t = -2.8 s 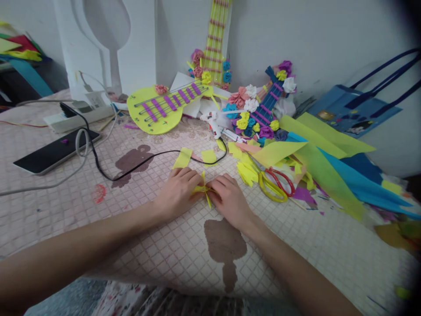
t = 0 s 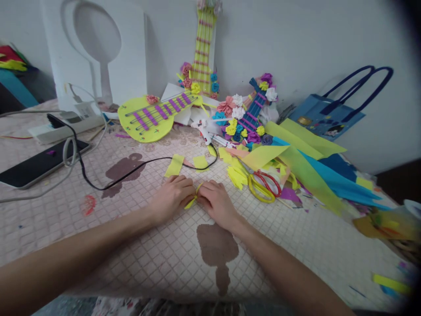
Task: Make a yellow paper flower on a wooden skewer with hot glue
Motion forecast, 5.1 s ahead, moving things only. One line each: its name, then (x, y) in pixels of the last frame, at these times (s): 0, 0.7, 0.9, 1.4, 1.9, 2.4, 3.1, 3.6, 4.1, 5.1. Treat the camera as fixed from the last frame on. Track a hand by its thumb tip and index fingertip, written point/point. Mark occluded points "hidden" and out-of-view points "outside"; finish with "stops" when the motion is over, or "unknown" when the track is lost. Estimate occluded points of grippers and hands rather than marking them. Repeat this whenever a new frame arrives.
yellow paper flower: (194, 197) (196, 192) (196, 192) (196, 192) (198, 191) (198, 191) (196, 189) (200, 190) (204, 204) (205, 205)
wooden skewer: hidden hidden hidden hidden hidden (281, 199) (323, 199) (228, 189) (218, 194) (218, 194)
left hand: (194, 195)/(191, 201) (193, 193)/(196, 192) (194, 195)/(197, 192) (194, 191)/(194, 194) (195, 191)/(196, 193) (196, 190)/(196, 192) (194, 187)/(195, 189) (196, 189)/(197, 192) (201, 202)/(203, 204) (202, 204)/(205, 205)
right hand: (198, 198)/(199, 202) (202, 193)/(201, 196) (201, 193)/(200, 196) (201, 193)/(200, 192) (289, 204)/(291, 204) (290, 205)/(292, 210) (352, 222)/(343, 218) (241, 205)/(231, 194) (253, 162)/(251, 166) (243, 175)/(242, 177)

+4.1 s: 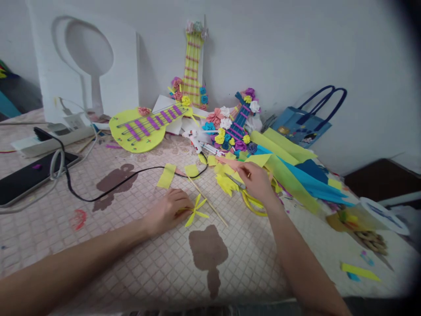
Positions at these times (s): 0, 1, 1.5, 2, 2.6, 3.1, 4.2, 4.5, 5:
left hand: (193, 211)/(195, 212) (194, 212)/(197, 213) (194, 212)/(196, 214) (192, 207)/(194, 210) (192, 208)/(192, 210) (191, 208)/(192, 211) (193, 212)/(190, 212) (192, 211)/(189, 213) (190, 209)/(186, 214)
right hand: (239, 171)/(237, 174) (232, 182)/(231, 184) (225, 187)/(226, 188) (229, 182)/(228, 184) (199, 209)/(199, 203) (198, 209)/(198, 213) (196, 210)/(195, 214) stops

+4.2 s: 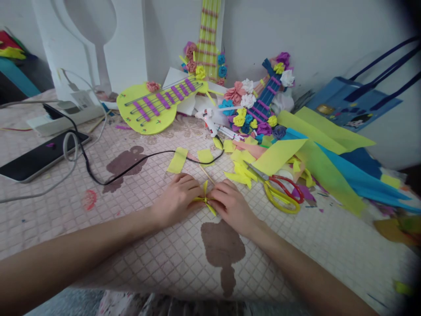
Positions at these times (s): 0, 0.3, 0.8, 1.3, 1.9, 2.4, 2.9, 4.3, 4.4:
yellow paper flower: (205, 199) (206, 201) (206, 199) (205, 197) (203, 198) (204, 199) (203, 198) (200, 193) (200, 192)
wooden skewer: (210, 179) (210, 179) (210, 179) (210, 179) (210, 179) (217, 186) (221, 190) (213, 202) (213, 203)
left hand: (206, 202)/(202, 201) (204, 200)/(201, 202) (203, 198)/(198, 203) (202, 199)/(201, 199) (200, 205)/(200, 194) (199, 201)/(199, 198) (201, 197)/(200, 198) (196, 191)/(195, 192) (197, 191)/(195, 192)
right hand: (209, 200)/(208, 204) (210, 200)/(207, 204) (206, 200)/(208, 206) (210, 198)/(208, 201) (211, 198)/(207, 200) (226, 194)/(225, 194) (228, 194)/(221, 191) (225, 204)/(211, 203) (222, 204)/(210, 204)

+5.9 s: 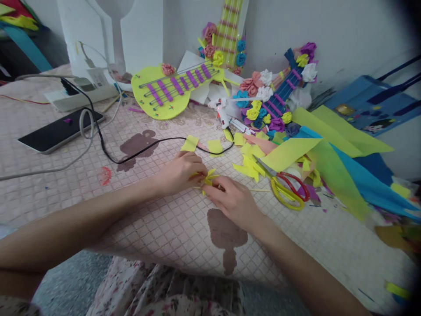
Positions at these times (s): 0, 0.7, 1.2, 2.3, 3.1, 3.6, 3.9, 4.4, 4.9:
wooden skewer: (238, 189) (218, 197) (221, 195) (227, 188) (245, 192) (246, 188) (246, 186) (242, 187) (241, 188)
left hand: (206, 177)/(205, 179) (204, 176)/(205, 178) (214, 191)/(206, 185) (205, 189)/(205, 191) (204, 188)/(207, 188) (205, 187)/(205, 184) (202, 186)/(202, 182) (200, 186)/(201, 182) (201, 186)/(201, 187)
right hand: (213, 194)/(204, 190) (216, 192)/(209, 191) (218, 193)/(211, 193) (217, 192)/(219, 186) (222, 191)/(225, 195) (224, 185)/(224, 183) (226, 182)/(222, 181) (215, 185)/(215, 185) (213, 188)/(212, 189)

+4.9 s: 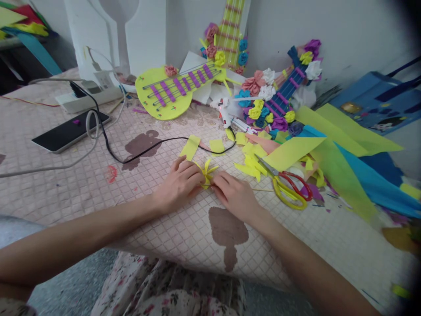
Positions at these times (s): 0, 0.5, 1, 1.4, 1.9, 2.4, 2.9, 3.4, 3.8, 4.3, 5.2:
yellow paper flower: (207, 173) (207, 173) (206, 173) (207, 174) (207, 174) (207, 175) (207, 175) (207, 178) (207, 181) stops
wooden skewer: (242, 187) (241, 188) (240, 188) (239, 189) (238, 189) (238, 190) (238, 191) (238, 190) (238, 190) (238, 190) (229, 190)
right hand: (214, 186)/(213, 187) (212, 189)/(213, 189) (212, 188)/(212, 188) (211, 188)/(211, 190) (211, 188)/(211, 190) (211, 188)/(212, 190) (211, 187)/(211, 190) (212, 186)/(211, 188) (210, 187)/(210, 188) (211, 188)/(211, 189) (230, 193)/(228, 193)

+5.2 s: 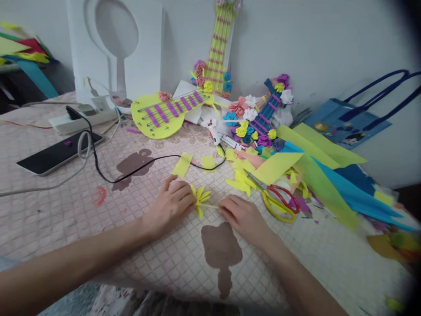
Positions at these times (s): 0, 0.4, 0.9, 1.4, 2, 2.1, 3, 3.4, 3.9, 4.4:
yellow paper flower: (199, 201) (199, 202) (186, 196) (183, 200) (184, 196) stops
wooden skewer: (220, 208) (247, 202) (223, 183) stops
white hot glue gun: (214, 128) (214, 128) (214, 128) (209, 122) (241, 188) (234, 196) (218, 201) (216, 201) (219, 201) (222, 204)
left hand: (196, 203)/(195, 206) (196, 205)/(196, 206) (181, 197)/(183, 202) (178, 201)/(177, 206) (175, 195)/(181, 199) stops
right hand: (222, 211)/(220, 211) (249, 203)/(248, 203) (228, 162)/(229, 163) (206, 128)/(209, 132) (230, 203)/(230, 202) (228, 208)/(228, 206) (215, 210)/(221, 215) (213, 210)/(220, 215) (215, 209)/(222, 215) (219, 213)/(226, 218)

